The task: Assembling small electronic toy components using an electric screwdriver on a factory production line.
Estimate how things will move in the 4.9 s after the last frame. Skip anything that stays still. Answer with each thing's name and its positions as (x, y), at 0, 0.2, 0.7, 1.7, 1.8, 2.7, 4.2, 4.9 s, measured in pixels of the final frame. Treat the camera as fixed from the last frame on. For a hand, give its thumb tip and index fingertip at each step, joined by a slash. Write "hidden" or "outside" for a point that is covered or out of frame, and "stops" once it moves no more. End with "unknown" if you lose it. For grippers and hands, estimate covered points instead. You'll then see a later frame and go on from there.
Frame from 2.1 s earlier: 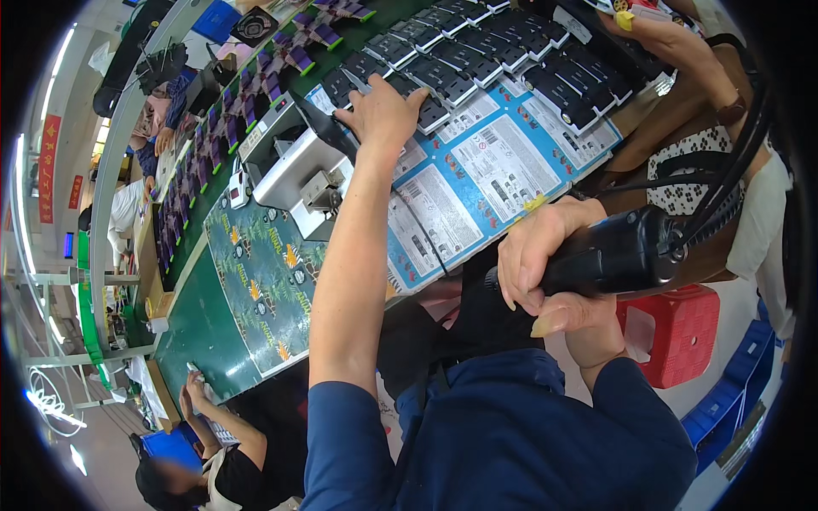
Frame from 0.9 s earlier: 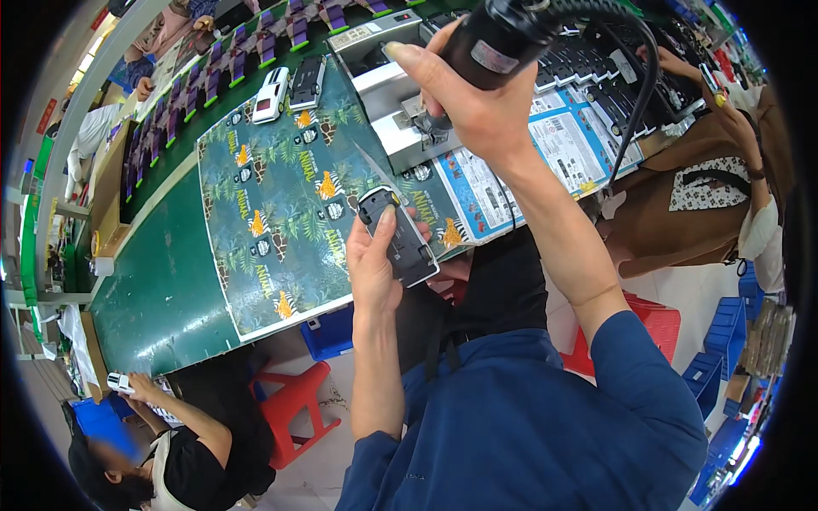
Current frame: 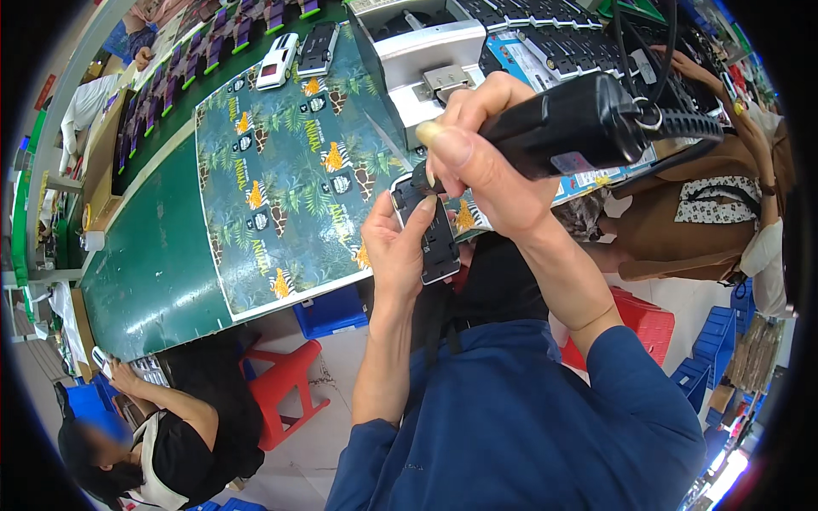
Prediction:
black electric screwdriver: (550, 132) (544, 138) (549, 155) (587, 98) (592, 123) (526, 173) (650, 200) (711, 218)
white toy car with black chassis: (427, 230) (418, 218) (425, 234) (405, 216) (402, 219) (385, 222) (92, 314) hidden
left hand: (431, 200)/(424, 182) (433, 206)/(424, 180) (433, 203)/(423, 180) (402, 207)/(373, 172) (402, 206)/(372, 172) (397, 197)/(388, 170) (400, 213)/(391, 188) (537, 66)/(482, 34)
right hand: (432, 139)/(462, 138) (418, 150)/(457, 146) (434, 164)/(464, 154) (501, 87)/(510, 115) (514, 111)/(518, 131) (418, 225)/(457, 208) (636, 238)/(617, 202) (693, 260)/(685, 217)

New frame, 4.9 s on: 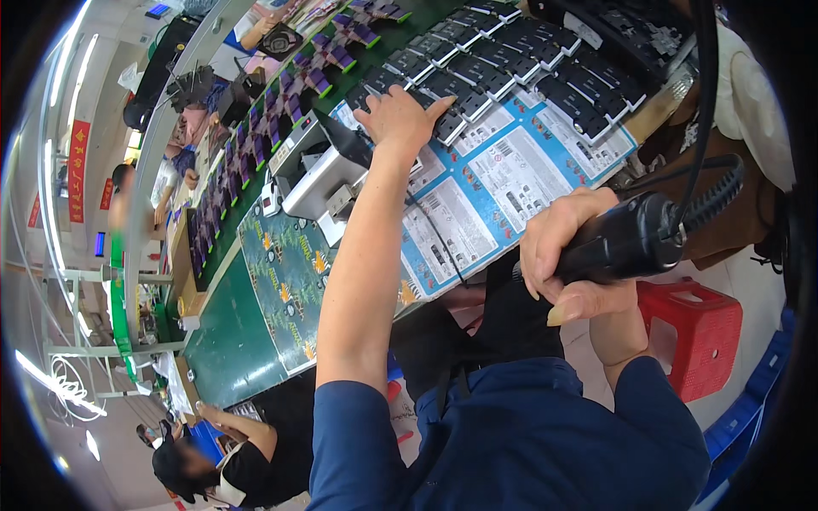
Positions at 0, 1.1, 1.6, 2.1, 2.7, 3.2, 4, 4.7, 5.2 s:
black electric screwdriver: (611, 245) (565, 201) (302, 203) (286, 202) (276, 292) (286, 304) (333, 220) (288, 250) (329, 307)
white toy car with black chassis: (415, 109) (243, 288) (265, 344) (262, 340) (244, 347) (257, 358) (269, 355) (276, 344) (287, 341)
left hand: (451, 104)/(395, 100) (353, 175)/(350, 173) (325, 304)/(331, 294) (347, 298)/(347, 287) (352, 294)/(350, 282) (367, 289)/(360, 278) (367, 313)/(349, 272) (369, 297)/(346, 265) (365, 291)/(350, 262)
right hand: (548, 326)/(543, 265) (621, 155)/(606, 152) (276, 195)/(281, 190) (271, 216)/(287, 216) (259, 297)/(274, 283) (277, 300)/(292, 298) (299, 203)/(300, 202) (257, 246)/(279, 249) (301, 327)/(319, 315)

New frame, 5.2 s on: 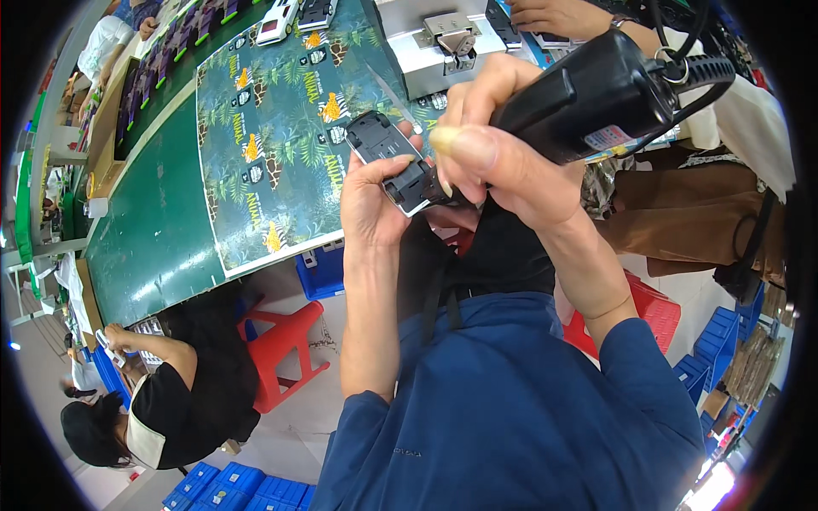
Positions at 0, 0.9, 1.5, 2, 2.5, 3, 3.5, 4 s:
black electric screwdriver: (569, 112) (562, 138) (603, 129) (674, 142) (717, 184) (722, 171) (594, 2) outside
white toy car with black chassis: (392, 162) (362, 154) (177, 203) (105, 287) (105, 287) hidden hidden hidden
white toy car with black chassis: hidden hidden hidden hidden (520, 21) (549, 10) (380, 164) (396, 166)
left hand: (405, 158)/(382, 120) (390, 141)/(391, 120) (243, 201)/(203, 158) (497, 122)/(497, 90) (533, 19)/outside (565, 7)/(544, 1) (366, 140)/(372, 133) (394, 144)/(395, 135)
right hand: (446, 138)/(472, 131) (458, 180)/(485, 163) (658, 113)/(633, 103) (659, 134)/(646, 123) (690, 188)/(685, 166) (697, 164)/(691, 162) outside outside

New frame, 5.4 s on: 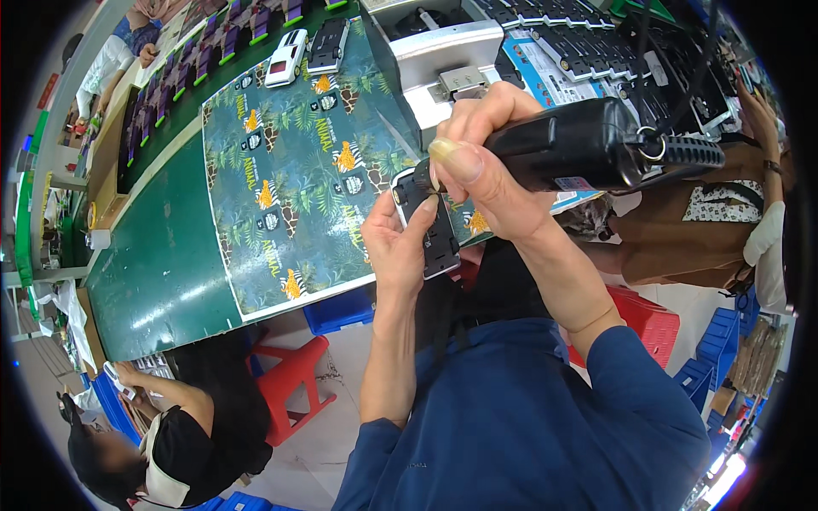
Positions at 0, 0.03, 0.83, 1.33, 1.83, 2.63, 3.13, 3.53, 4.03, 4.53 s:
black electric screwdriver: (550, 149) (555, 150) (538, 26) (603, 189) (577, 211) (596, 215) (630, 142) (663, 173) (661, 163) (699, 154)
white toy car with black chassis: (427, 224) (428, 223) (423, 218) (418, 220) (411, 218) (321, 191) (134, 290) (134, 290) hidden hidden
white toy car with black chassis: hidden hidden hidden hidden hidden hidden hidden hidden (549, 59) (391, 162)
left hand: (434, 201)/(423, 179) (434, 200)/(423, 180) (421, 223)/(394, 177) (423, 215)/(394, 170) (421, 210)/(405, 172) (406, 198)/(358, 144) (213, 229)/(186, 212) (571, 45)/(544, 27) (553, 53)/(533, 54) (376, 149)/(375, 119)
right hand: (427, 160)/(462, 151) (429, 160)/(464, 152) (454, 15)/(477, 40) (510, 209)/(518, 199) (458, 247)/(489, 235) (620, 236)/(590, 196) (593, 129)/(598, 121) (627, 166)/(630, 166) (626, 166)/(632, 158) (681, 128)/(667, 126)

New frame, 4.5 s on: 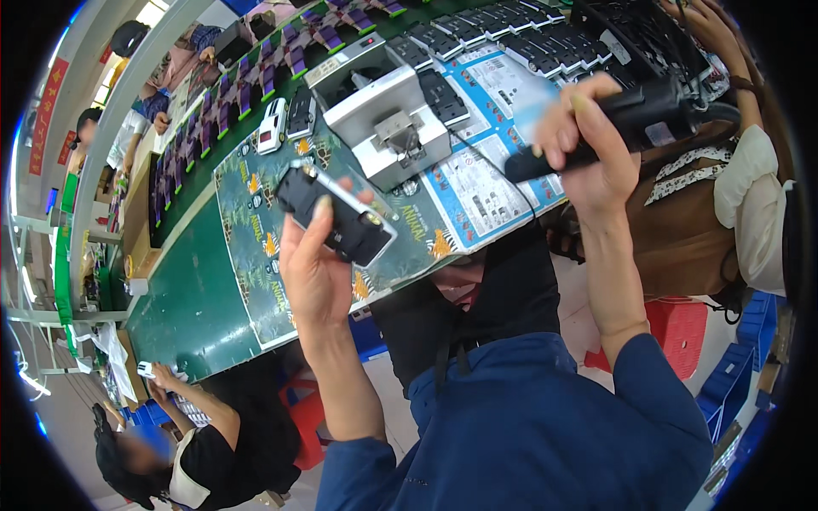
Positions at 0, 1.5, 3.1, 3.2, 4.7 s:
black electric screwdriver: (620, 125) (408, 142) (417, 69) (414, 71) (442, 242)
white toy car with black chassis: (335, 213) (369, 244) (364, 256) stops
left hand: (318, 207)/(320, 181) (402, 224)/(397, 212) (390, 251)/(374, 219) (391, 249)/(376, 219) (387, 245)/(371, 219)
right hand: (583, 106)/(574, 109) (337, 175)/(354, 162) (341, 76)/(368, 96) (339, 76)/(365, 96) (365, 293)/(392, 264)

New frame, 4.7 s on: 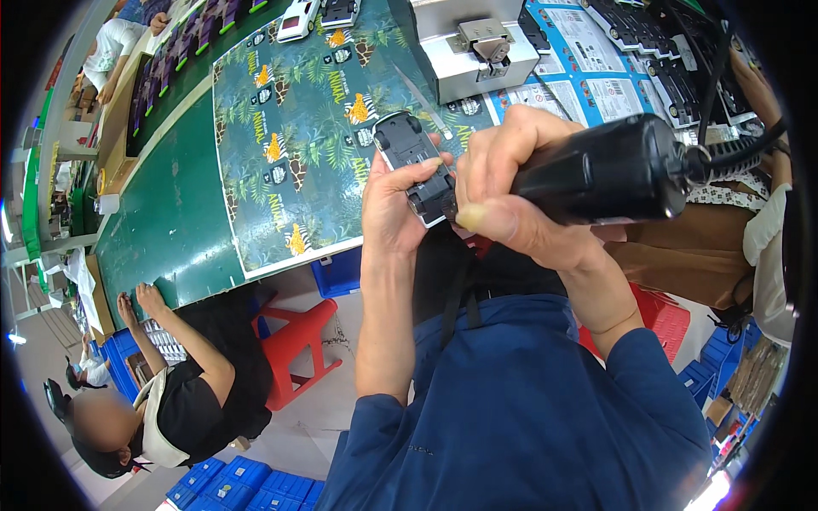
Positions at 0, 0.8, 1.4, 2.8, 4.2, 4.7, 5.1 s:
black electric screwdriver: (588, 176) (610, 216) (669, 140) (726, 101) (569, 63) (565, 66) (583, 79)
white toy car with black chassis: (417, 169) (399, 150) (149, 220) (149, 220) hidden hidden hidden
white toy car with black chassis: hidden hidden hidden (422, 157) (444, 181) stops
left hand: (431, 166)/(411, 133) (427, 134)/(409, 112) (253, 206)/(212, 180) (402, 121)/(412, 116) (447, 151)/(438, 132) (451, 157)/(443, 138) (456, 161)/(443, 139)
right hand: (462, 222)/(500, 188) (510, 251)/(529, 202) (668, 113)/(662, 111) (695, 55)/(685, 47) (424, 79)/(459, 75) (413, 101)/(468, 92) (442, 93)/(486, 92)

